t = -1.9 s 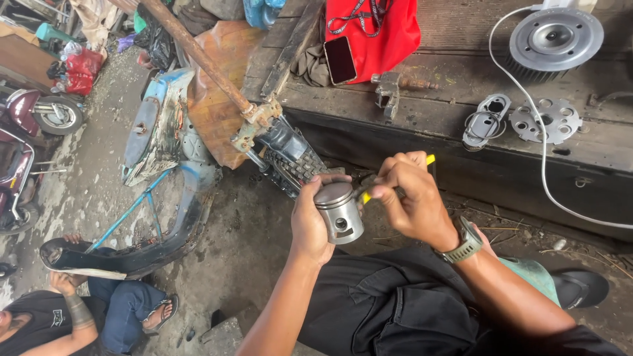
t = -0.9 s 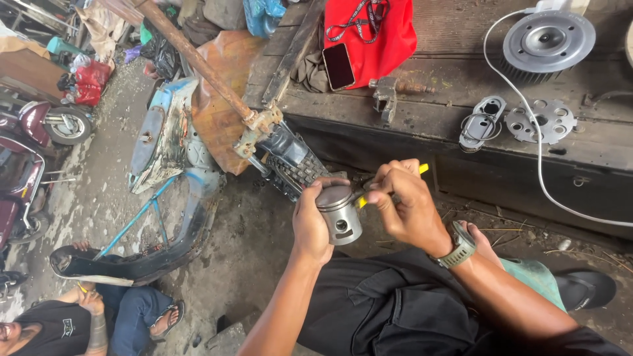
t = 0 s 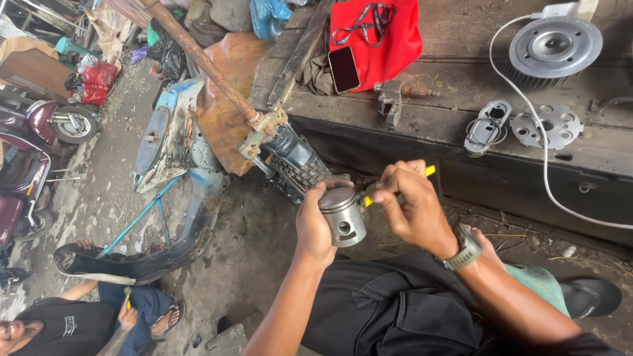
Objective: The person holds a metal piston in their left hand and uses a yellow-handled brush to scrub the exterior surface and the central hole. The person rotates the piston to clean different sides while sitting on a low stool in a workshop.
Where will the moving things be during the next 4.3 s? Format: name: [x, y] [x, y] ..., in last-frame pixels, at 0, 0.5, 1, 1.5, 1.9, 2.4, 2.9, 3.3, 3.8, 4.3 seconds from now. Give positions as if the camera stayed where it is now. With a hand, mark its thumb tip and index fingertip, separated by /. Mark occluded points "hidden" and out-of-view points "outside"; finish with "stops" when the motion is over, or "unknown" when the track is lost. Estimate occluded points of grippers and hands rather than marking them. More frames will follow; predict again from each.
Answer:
silver metal piston: [342, 216] [338, 212] [343, 209] [353, 205] [348, 204] stops
yellow-handled brush: [399, 185] [389, 190] [387, 195] [408, 175] [403, 183] [407, 177] [392, 196] [395, 191] [399, 187] [398, 186]
left hand: [325, 183]/[352, 185] [317, 181]/[342, 181] [317, 179]/[339, 178] [336, 186]/[343, 173] [344, 186]/[346, 176] [319, 178]/[348, 175] stops
right hand: [371, 195]/[385, 201] [357, 210]/[376, 211] [355, 213]/[375, 216] [377, 183]/[392, 187] [369, 196]/[385, 197] [372, 190]/[391, 193] [355, 217]/[375, 219] [354, 213]/[377, 213] [364, 202]/[383, 204] [361, 204]/[381, 206]

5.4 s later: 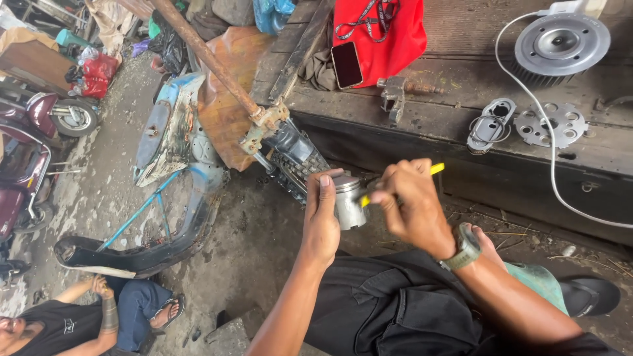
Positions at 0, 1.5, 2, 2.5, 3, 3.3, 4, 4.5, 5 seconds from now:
yellow-handled brush: [402, 184] [393, 189] [404, 181] [396, 188] [403, 184] [406, 179] [402, 183] [390, 196] [406, 179]
right hand: [368, 198]/[384, 201] [359, 204]/[378, 208] [370, 191]/[387, 196] [364, 200]/[382, 206] [371, 190]/[388, 199] [376, 183]/[393, 193] [370, 192]/[387, 199] [355, 215]/[373, 218] [371, 191]/[390, 195]

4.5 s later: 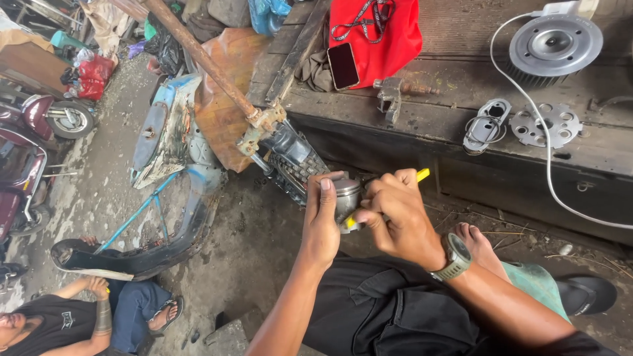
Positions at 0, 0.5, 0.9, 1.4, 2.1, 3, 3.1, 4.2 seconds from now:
yellow-handled brush: [387, 198] [403, 181] [399, 187] [393, 192] [393, 192] [397, 191] [389, 198] [395, 190]
right hand: [352, 218]/[371, 220] [368, 193]/[387, 197] [365, 200]/[382, 204] [356, 212]/[374, 213] [356, 213]/[374, 214] [358, 205]/[379, 209] [354, 213]/[375, 215] [358, 205]/[378, 208]

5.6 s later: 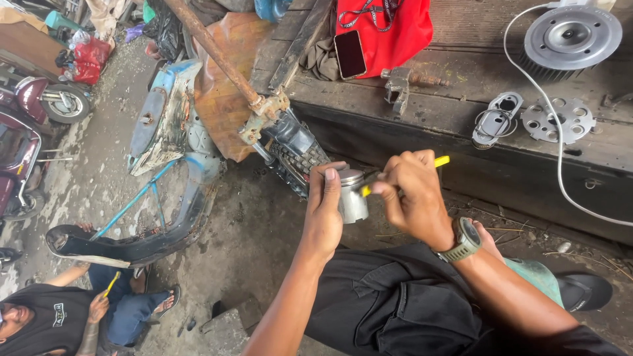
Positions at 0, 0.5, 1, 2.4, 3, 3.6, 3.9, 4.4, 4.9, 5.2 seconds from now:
left hand: [332, 168]/[349, 166] [332, 167]/[351, 164] [335, 168]/[353, 164] [335, 169]/[354, 164] [318, 170]/[345, 162] [316, 169]/[341, 164] [318, 170]/[343, 165] [330, 169]/[351, 165] stops
right hand: [369, 188]/[388, 193] [368, 191]/[387, 197] [367, 191]/[387, 197] [372, 185]/[390, 190] [375, 168]/[389, 178] [377, 176]/[392, 187] [371, 185]/[386, 194] [371, 190]/[386, 198] [379, 182]/[392, 191] [378, 183]/[392, 193]

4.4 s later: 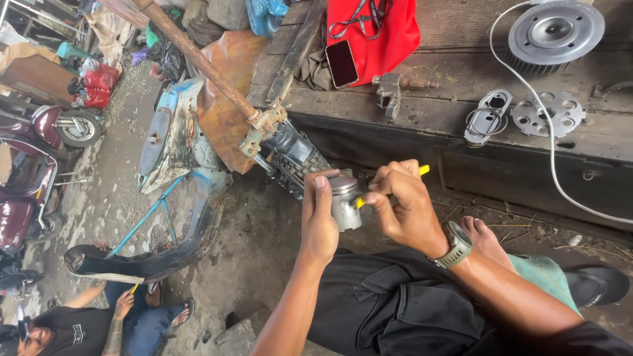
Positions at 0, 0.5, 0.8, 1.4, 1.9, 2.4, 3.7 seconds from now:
yellow-handled brush: [392, 186] [399, 181] [399, 182] [402, 172] [394, 178] [384, 187] [389, 182]
left hand: [323, 177]/[344, 172] [321, 179]/[342, 173] [324, 180]/[344, 174] [299, 181]/[328, 168] [306, 178]/[328, 167] [315, 179]/[332, 169] [312, 184]/[326, 175]
right hand: [363, 195]/[379, 202] [370, 187]/[384, 196] [369, 188]/[384, 197] [383, 165]/[394, 179] [375, 184]/[381, 187] [360, 201]/[371, 207] [368, 193]/[382, 200]

